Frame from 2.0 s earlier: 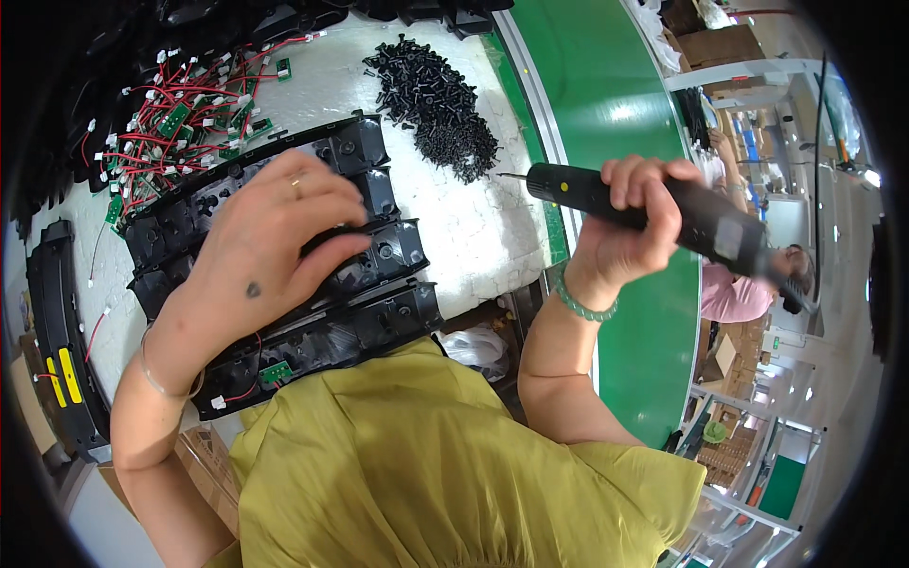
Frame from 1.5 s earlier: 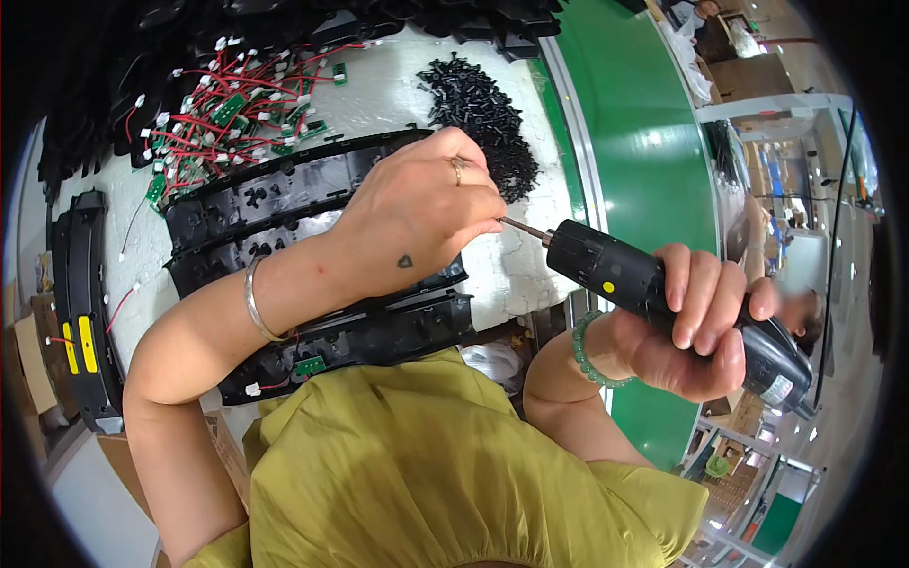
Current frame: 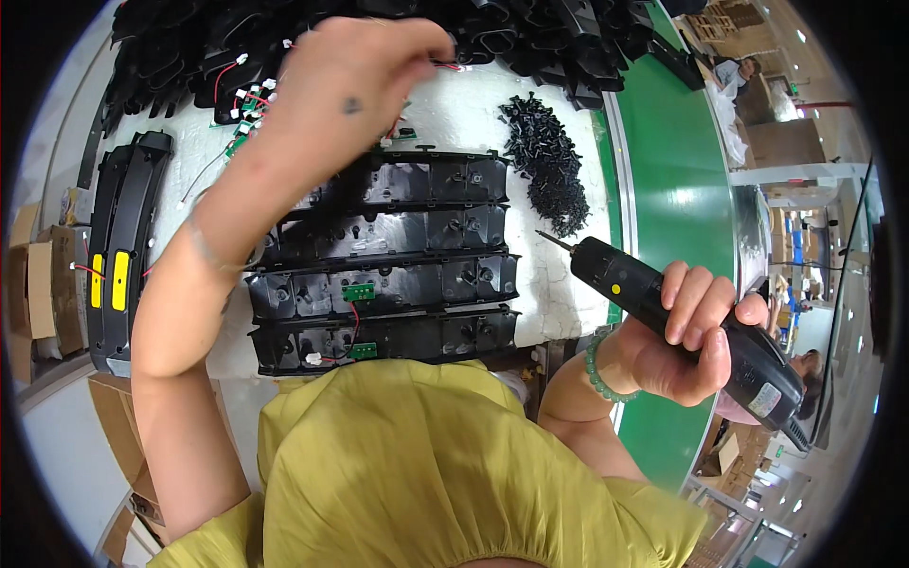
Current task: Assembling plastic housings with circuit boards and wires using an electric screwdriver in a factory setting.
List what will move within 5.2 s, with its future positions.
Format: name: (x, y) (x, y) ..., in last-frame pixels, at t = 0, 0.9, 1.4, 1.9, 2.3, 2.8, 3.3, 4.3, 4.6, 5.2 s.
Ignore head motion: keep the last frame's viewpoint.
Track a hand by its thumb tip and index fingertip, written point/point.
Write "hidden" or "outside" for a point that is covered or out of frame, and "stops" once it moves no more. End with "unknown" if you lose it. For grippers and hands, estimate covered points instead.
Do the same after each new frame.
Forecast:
black electric screwdriver: (685, 321) (651, 323) (494, 337) (430, 301) (383, 331) (496, 312) (687, 275) (712, 326) (710, 321) (714, 340)
green circuit board with red wire: (433, 60) (313, 200) (346, 239) (349, 240) (347, 242) (338, 239) (351, 238) hidden hidden hidden
left hand: (416, 62)/(430, 48) (310, 199)/(308, 183) (348, 246)/(340, 239) (350, 250)/(339, 250) (337, 258)/(333, 258) (339, 248)/(332, 242) (328, 237)/(327, 221) (568, 231)/(572, 219) (562, 225)/(558, 216) (561, 233)/(557, 227)
right hand: (718, 345)/(758, 303) (694, 350)/(732, 306) (497, 370)/(552, 297) (432, 337)/(461, 249) (334, 356)/(381, 315) (404, 309)/(437, 266) (673, 242)/(691, 226) (741, 345)/(772, 318) (742, 344)/(772, 315) (749, 392)/(784, 360)

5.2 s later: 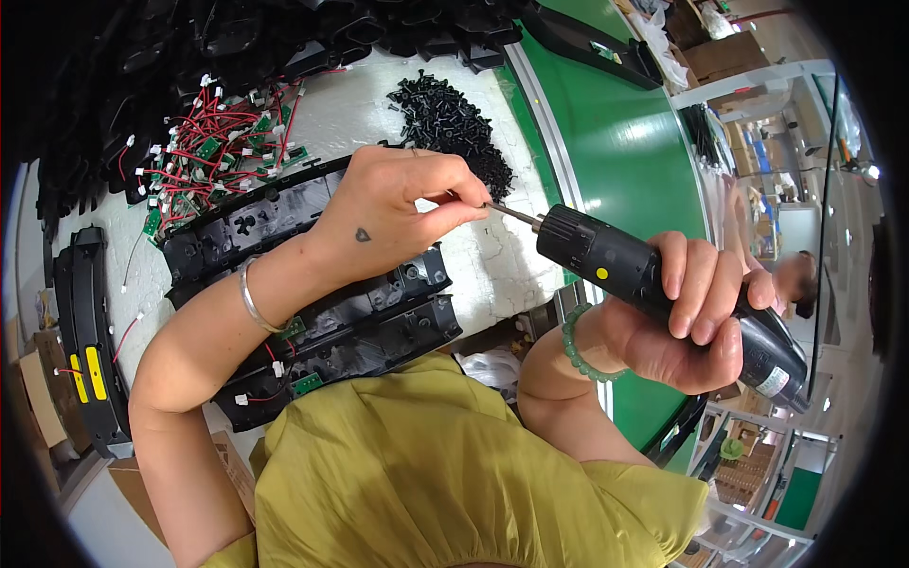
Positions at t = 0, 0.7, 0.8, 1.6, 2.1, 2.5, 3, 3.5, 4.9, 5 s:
black electric screwdriver: (670, 291) (637, 329) (606, 315) (230, 354) (175, 354) (168, 384) (287, 451) (263, 466) (233, 369) (227, 370)
left hand: (474, 208)/(466, 204) (433, 232)/(428, 223) (394, 227)/(382, 215) (259, 282)/(250, 273) (244, 278)/(230, 276) (184, 260)/(193, 255) (191, 273)/(203, 273) (200, 271)/(213, 262) (194, 279)/(200, 273) (202, 276)/(203, 270)
right hand: (728, 344)/(766, 299) (671, 385)/(729, 332) (655, 373)/(709, 317) (246, 365)/(196, 299) (166, 362)/(173, 300) (196, 420)/(128, 356) outside outside (235, 393)/(229, 332) (229, 391)/(221, 334)

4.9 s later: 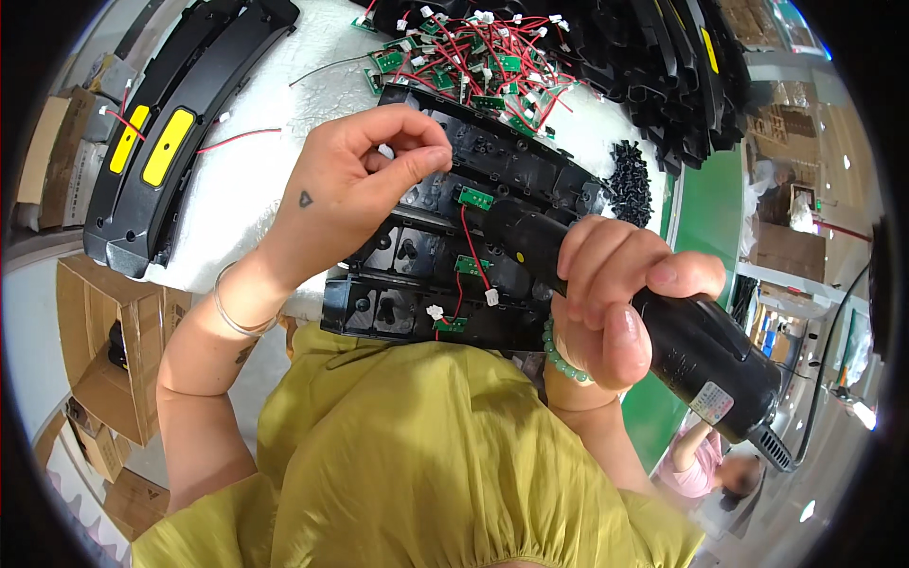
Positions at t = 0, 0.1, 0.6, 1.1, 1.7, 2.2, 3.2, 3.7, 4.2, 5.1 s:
black electric screwdriver: (639, 302) (634, 300) (600, 300) (698, 334) (703, 353) (723, 346) (734, 344) (721, 306) (703, 247) (673, 227)
green circuit board with red wire: hidden hidden hidden hidden hidden (532, 118) outside (502, 153) (500, 158) (506, 160)
left hand: (440, 154)/(440, 153) (444, 158)/(444, 153) (437, 170)/(435, 159) (468, 155)/(479, 152) (510, 178)/(531, 193) (490, 120)/(519, 116) outside (499, 159)/(492, 150) (489, 161)/(480, 153) (490, 162)/(487, 156)
right hand: (604, 319)/(669, 280) (598, 313)/(661, 276) (499, 302)/(581, 267) (723, 435)/(795, 406) (749, 463)/(789, 433) (763, 428)/(799, 400) (750, 395)/(790, 369) (734, 325)/(773, 293) (690, 226)/(733, 197) (596, 179)/(654, 169)

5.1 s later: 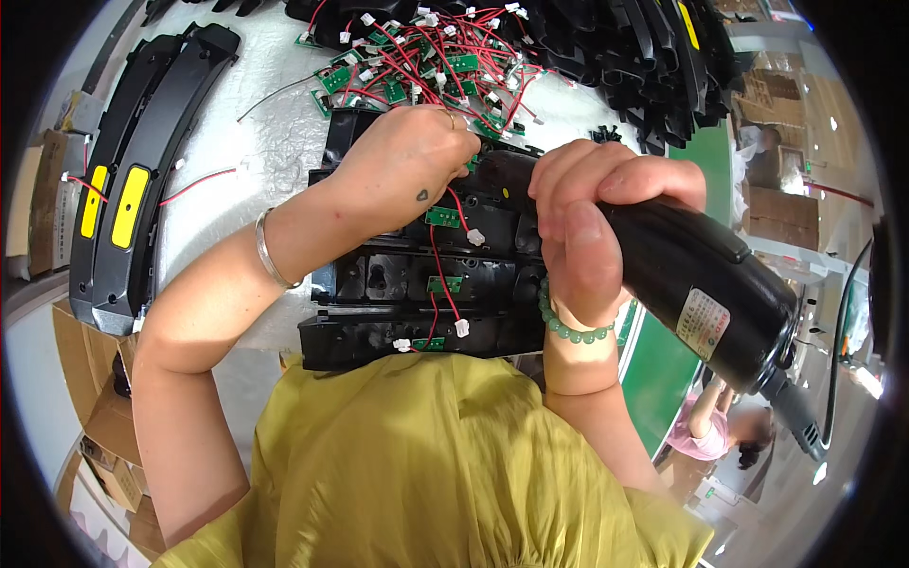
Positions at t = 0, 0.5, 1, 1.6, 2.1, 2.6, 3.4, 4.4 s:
black electric screwdriver: (646, 244) (729, 295) (698, 319) (703, 379) (696, 383) (692, 371) (646, 185) (739, 287)
left hand: (454, 166)/(450, 161) (443, 158)/(440, 148) (465, 144)/(469, 130) (562, 291)/(574, 266) (549, 289)/(555, 270) (521, 262)/(545, 235) (449, 123)/(450, 107) (405, 140)/(413, 122)
right hand: (555, 196)/(623, 177) (735, 278)/(761, 259) (699, 299)/(715, 286) (742, 432)/(772, 403) (736, 441)/(769, 417) (722, 434)/(760, 410) (627, 146)/(676, 98) (745, 267)/(766, 243)

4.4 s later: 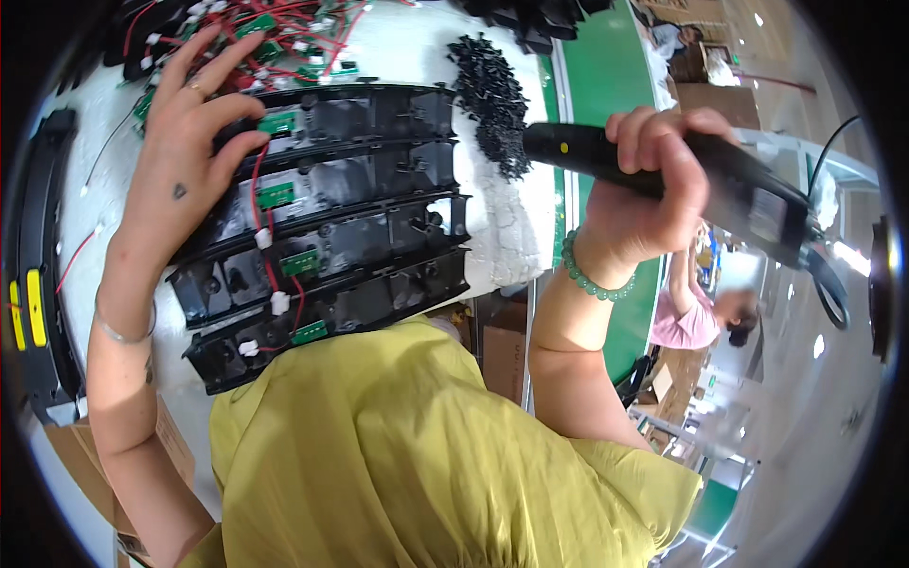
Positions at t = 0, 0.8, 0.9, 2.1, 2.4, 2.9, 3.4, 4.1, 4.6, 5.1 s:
black electric screwdriver: (675, 170) (682, 239) (685, 242) (680, 256) (633, 191) (260, 91) (192, 126) (654, 150) (568, 182) (571, 185)
black plastic housing with yellow label: (330, 317) (330, 317) (330, 317) (330, 317) (330, 317) (330, 317) (330, 317) (330, 317) (329, 322) (290, 134)
left hand: (239, 130)/(237, 109) (494, 172)/(506, 146) (506, 176)/(519, 151) (477, 157)/(483, 145) (298, 90)/(302, 70) (264, 115)/(264, 103) (263, 116)/(263, 111) (234, 133)/(235, 111) (275, 392)/(261, 336) (165, 167)/(182, 154)
right hand: (675, 141)/(698, 108) (695, 233)/(716, 211) (699, 237)/(721, 215) (729, 292)/(762, 260) (695, 242)/(755, 169) (350, 67)/outside (267, 119)/(300, 17) (695, 118)/(692, 66) (564, 175)/(584, 157) (594, 131)/(614, 103)

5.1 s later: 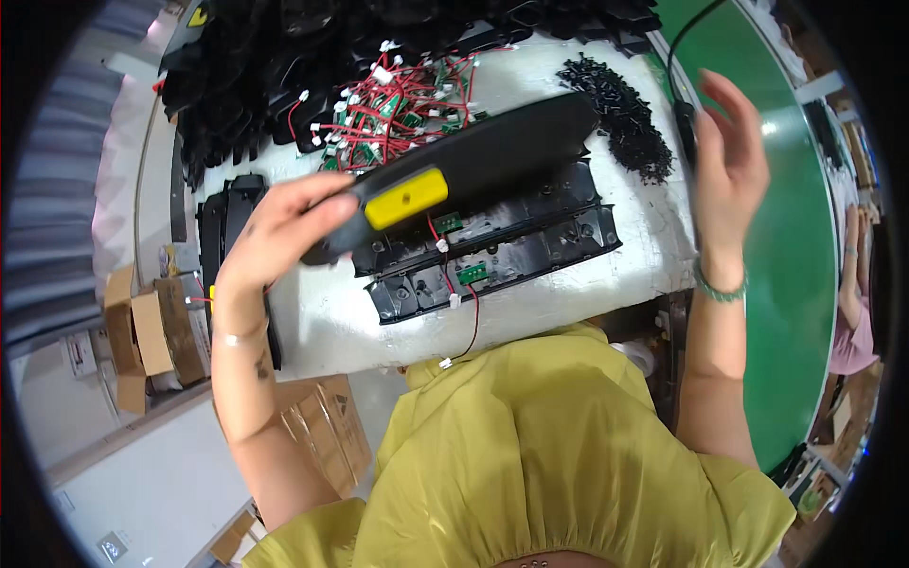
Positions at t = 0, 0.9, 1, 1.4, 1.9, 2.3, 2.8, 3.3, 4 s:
black plastic housing with yellow label: (447, 177) (475, 169) (482, 167) (393, 66) (401, 107) (226, 278) (223, 277) (209, 295) hidden
black plastic housing with yellow label: (493, 264) (493, 264) (493, 264) (493, 264) (493, 264) (497, 282) (512, 370) (426, 244) (227, 278)
black plastic housing: (480, 223) (480, 223) (480, 223) (480, 223) (480, 223) (480, 223) (480, 223) (480, 223) (248, 279)
black plastic housing: (458, 175) (458, 175) (484, 187) (421, 91) (424, 136) (245, 276) (239, 278) (224, 294) hidden
left hand: (354, 210)/(367, 200) (442, 201)/(442, 108) (466, 197)/(484, 100) (404, 162)/(353, 76) (356, 208)/(295, 115) (240, 290)/(188, 256) (244, 263)/(206, 224) (479, 268)/(455, 185) (269, 280)/(204, 245)
right hand: (691, 115)/(694, 79) (541, 183)/(523, 129) (558, 174)/(537, 119) (588, 126)/(565, 47) (486, 245)/(465, 168) (555, 295)/(529, 269) (599, 310)/(607, 304) (471, 191)/(470, 180) (370, 208)/(348, 189)

